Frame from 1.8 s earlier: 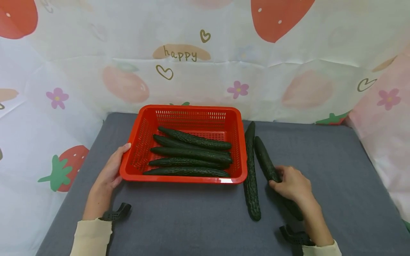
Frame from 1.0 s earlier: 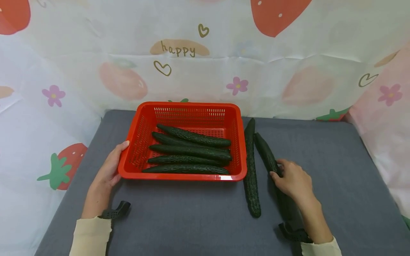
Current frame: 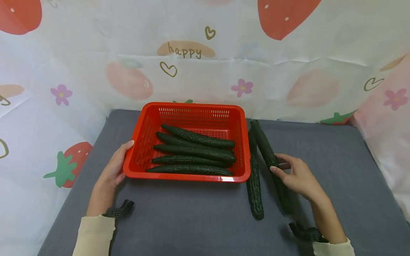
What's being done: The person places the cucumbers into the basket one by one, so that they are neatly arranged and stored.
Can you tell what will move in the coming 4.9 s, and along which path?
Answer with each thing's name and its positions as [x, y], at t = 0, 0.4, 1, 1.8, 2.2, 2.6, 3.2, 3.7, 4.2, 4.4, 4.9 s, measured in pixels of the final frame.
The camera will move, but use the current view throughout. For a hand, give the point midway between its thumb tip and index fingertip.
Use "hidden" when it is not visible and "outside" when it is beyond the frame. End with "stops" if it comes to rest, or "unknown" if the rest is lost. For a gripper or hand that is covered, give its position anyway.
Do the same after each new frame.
dark green cucumber: [274, 166] [268, 152] [244, 126] [193, 114] [188, 121] [192, 127] stops
right hand: [264, 159] [261, 147] [241, 128] [199, 117] [194, 113] [211, 113] [231, 122] [243, 127] [250, 140] [250, 146] [247, 153]

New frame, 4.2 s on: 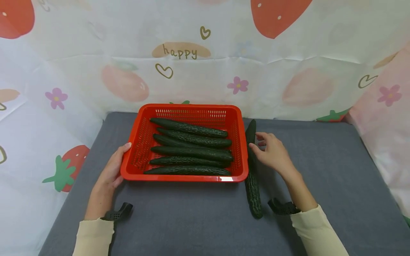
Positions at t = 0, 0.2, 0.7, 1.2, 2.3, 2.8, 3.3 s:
dark green cucumber: [251, 169] [251, 169] [251, 169] [254, 169] [267, 164] [267, 147] hidden
right hand: [247, 139] [248, 145] [245, 153] [248, 155] [261, 155] [259, 141] unknown

